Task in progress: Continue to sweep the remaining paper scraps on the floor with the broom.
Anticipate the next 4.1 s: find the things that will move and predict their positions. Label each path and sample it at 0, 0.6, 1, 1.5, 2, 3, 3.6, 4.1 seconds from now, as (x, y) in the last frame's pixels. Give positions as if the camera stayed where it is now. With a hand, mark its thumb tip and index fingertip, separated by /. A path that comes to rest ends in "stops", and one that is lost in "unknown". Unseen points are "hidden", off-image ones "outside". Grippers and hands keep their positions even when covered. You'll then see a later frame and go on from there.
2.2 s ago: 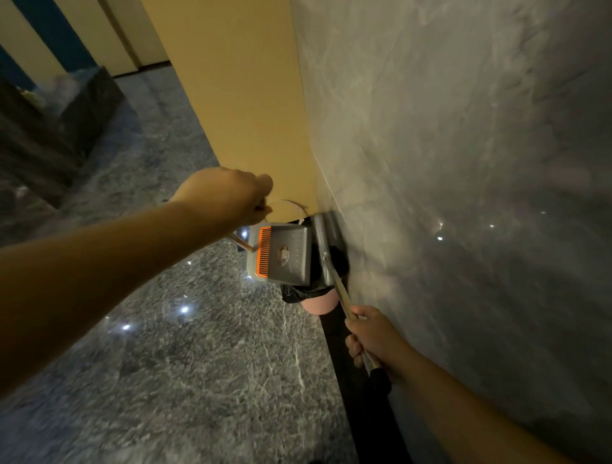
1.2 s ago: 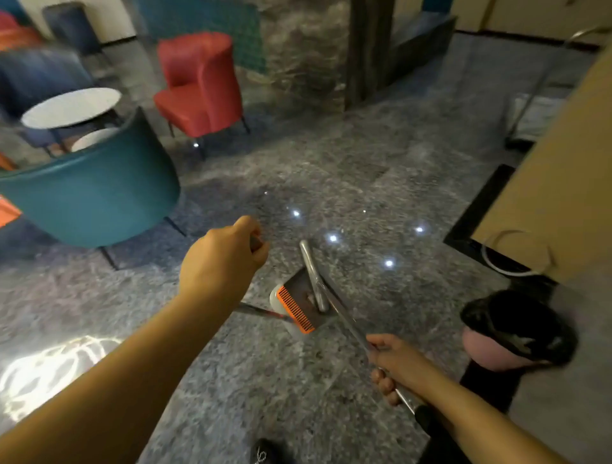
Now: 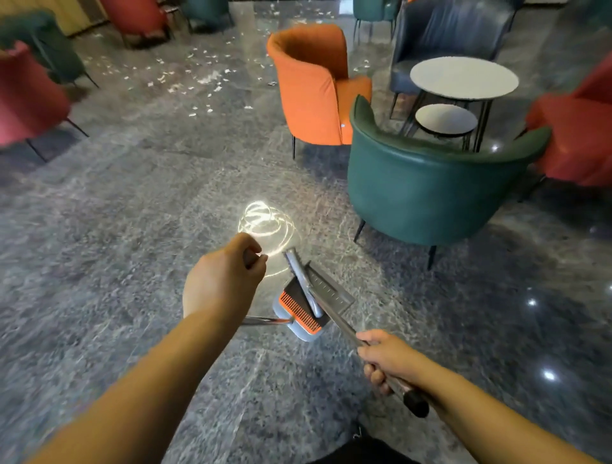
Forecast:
gray dustpan with orange comb: (310, 302) (262, 186) (244, 129) (236, 80) (198, 54) (195, 18) (212, 5) outside
gray broom with metal handle: (330, 312) (283, 210) (267, 157) (254, 104) (216, 78) (207, 34) (224, 25) (253, 10)
left hand: (261, 251)/(255, 251) (224, 160)/(219, 161) (212, 112)/(209, 113) (210, 68)/(207, 69) (178, 42)/(175, 43) (181, 11)/(178, 11) outside outside
right hand: (361, 348)/(352, 339) (304, 224)/(299, 219) (284, 162)/(281, 163) (266, 102)/(265, 107) (226, 76)/(226, 81) (216, 37)/(212, 35) (229, 26)/(229, 28) (257, 11)/(256, 12)

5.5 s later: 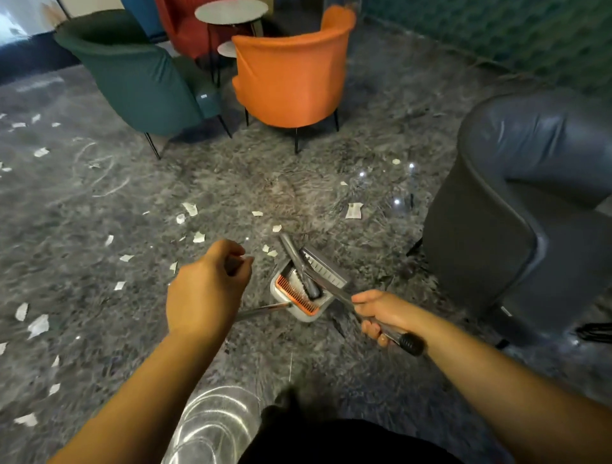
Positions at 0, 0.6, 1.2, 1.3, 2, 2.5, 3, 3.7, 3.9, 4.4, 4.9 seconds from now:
gray dustpan with orange comb: (306, 285) (319, 146) (351, 82) (352, 74) (369, 59) (392, 62) (398, 56) (385, 64) (379, 66) (352, 74) (338, 106)
gray broom with metal handle: (328, 286) (337, 175) (366, 106) (367, 99) (395, 82) (423, 74) (423, 83) (396, 85) (395, 85) (390, 102) (377, 130)
left hand: (249, 256)/(239, 252) (291, 119)/(286, 116) (330, 64)/(325, 62) (331, 58)/(328, 55) (359, 47)/(357, 46) (389, 50)/(385, 49) (391, 49)/(388, 45) (384, 47)/(379, 47) (370, 48)/(365, 48) (341, 57)/(338, 54) (324, 90)/(320, 89)
right hand: (357, 306)/(349, 298) (355, 188)/(352, 187) (382, 114)/(377, 115) (382, 107)/(379, 108) (405, 87)/(402, 94) (432, 82)/(430, 83) (428, 89)/(428, 89) (409, 91)/(410, 90) (405, 93)/(407, 91) (398, 110)/(398, 109) (388, 139)/(389, 135)

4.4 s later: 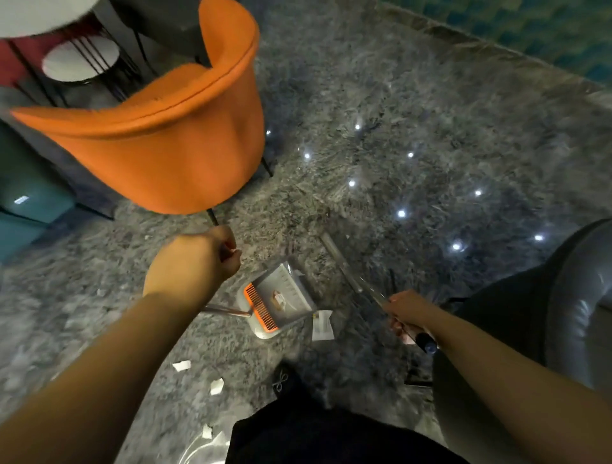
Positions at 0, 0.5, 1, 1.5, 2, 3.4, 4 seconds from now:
gray dustpan with orange comb: (277, 299) (262, 401) (241, 415) (227, 394) (234, 320) (205, 308) (177, 356)
gray broom with metal handle: (366, 286) (352, 350) (297, 388) (296, 354) (337, 253) (253, 293) (247, 294)
rectangular white paper wrapper: (322, 325) (322, 325) (275, 359) (253, 353) (239, 329) (239, 330) (221, 355)
left hand: (239, 253)/(230, 248) (216, 360)/(207, 359) (216, 366)/(206, 363) (170, 356)/(162, 355) (182, 288)/(173, 289) (171, 278)/(162, 279) (132, 312)/(123, 314)
right hand: (386, 309)/(387, 316) (379, 374)/(381, 378) (325, 410)/(325, 419) (332, 383)/(327, 391) (364, 270)/(362, 272) (281, 295)/(279, 298) (274, 301)/(272, 303)

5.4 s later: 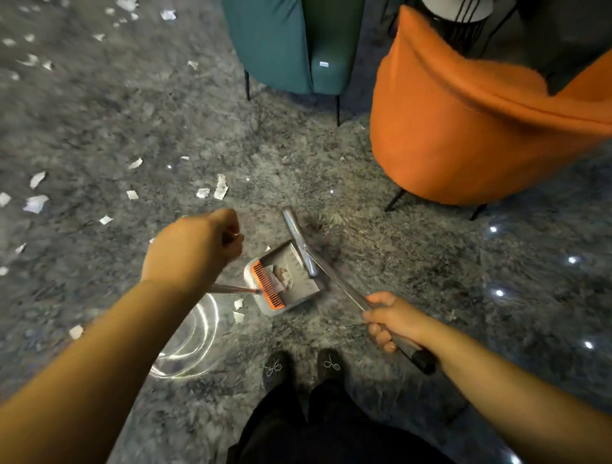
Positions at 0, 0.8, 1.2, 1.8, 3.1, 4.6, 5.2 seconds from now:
gray dustpan with orange comb: (283, 278) (131, 369) (97, 385) (56, 420) outside outside outside
gray broom with metal handle: (330, 272) (264, 261) (219, 304) (154, 368) (39, 318) (123, 154) (106, 161)
rectangular white paper wrapper: (274, 280) (119, 377) (84, 394) (46, 426) outside outside outside
small white paper scrap: (270, 253) (270, 253) (250, 280) hidden hidden hidden hidden
small white paper scrap: (188, 300) (188, 300) (188, 300) (188, 300) (25, 334) hidden hidden
long torn white paper scrap: (221, 187) (221, 187) (221, 187) (221, 187) (221, 187) (221, 187) (209, 207)
left hand: (241, 236)/(232, 230) (58, 333)/(45, 333) (35, 336)/(22, 337) outside outside outside outside
right hand: (365, 316)/(363, 307) (287, 273)/(288, 269) (248, 319)/(249, 315) (189, 369)/(193, 360) (72, 315)/(72, 310) (137, 164)/(148, 162) (123, 171)/(127, 172)

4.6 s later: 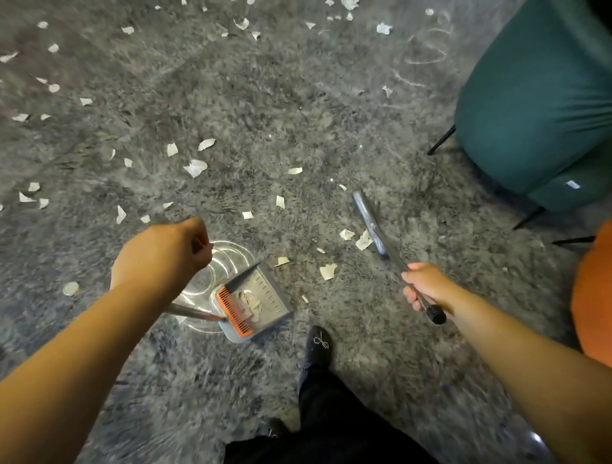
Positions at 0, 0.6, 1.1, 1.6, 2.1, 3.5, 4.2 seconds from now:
gray dustpan with orange comb: (252, 303) (255, 276) (224, 300) (203, 333) (202, 344) (127, 359) (121, 302)
gray broom with metal handle: (384, 246) (361, 241) (284, 291) (269, 319) (274, 314) (202, 325) (228, 255)
rectangular white paper wrapper: (243, 307) (246, 278) (213, 304) hidden hidden hidden hidden
torn white paper scrap: (328, 272) (328, 272) (285, 292) hidden hidden hidden hidden
long torn white paper scrap: (364, 240) (348, 251) hidden hidden hidden hidden hidden
left hand: (209, 245)/(201, 248) (208, 229)/(201, 229) (194, 242)/(187, 246) (173, 273)/(166, 276) (188, 272)/(184, 273) (60, 288)/(53, 290) (40, 245)/(37, 246)
right hand: (404, 274)/(405, 266) (380, 268)/(378, 266) (310, 323)/(309, 312) (301, 347)/(300, 336) (291, 344)/(293, 330) (241, 334)/(242, 320) (261, 288)/(264, 273)

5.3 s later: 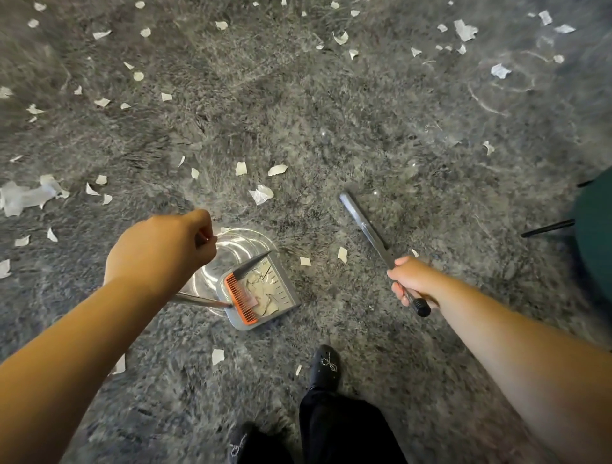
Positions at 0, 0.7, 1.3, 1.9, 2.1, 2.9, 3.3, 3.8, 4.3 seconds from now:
gray dustpan with orange comb: (259, 292) (184, 394) (148, 463) (151, 457) outside outside outside outside outside
gray broom with metal handle: (376, 241) (261, 373) (291, 405) (238, 422) (244, 434) outside outside outside outside
left hand: (211, 236)/(201, 237) (185, 315)/(178, 309) (140, 361)/(130, 359) (158, 359)/(146, 357) (140, 378)/(133, 372) outside outside outside outside
right hand: (390, 272)/(392, 264) (282, 444)/(292, 416) outside/(310, 444) outside/(275, 456) outside outside outside outside outside

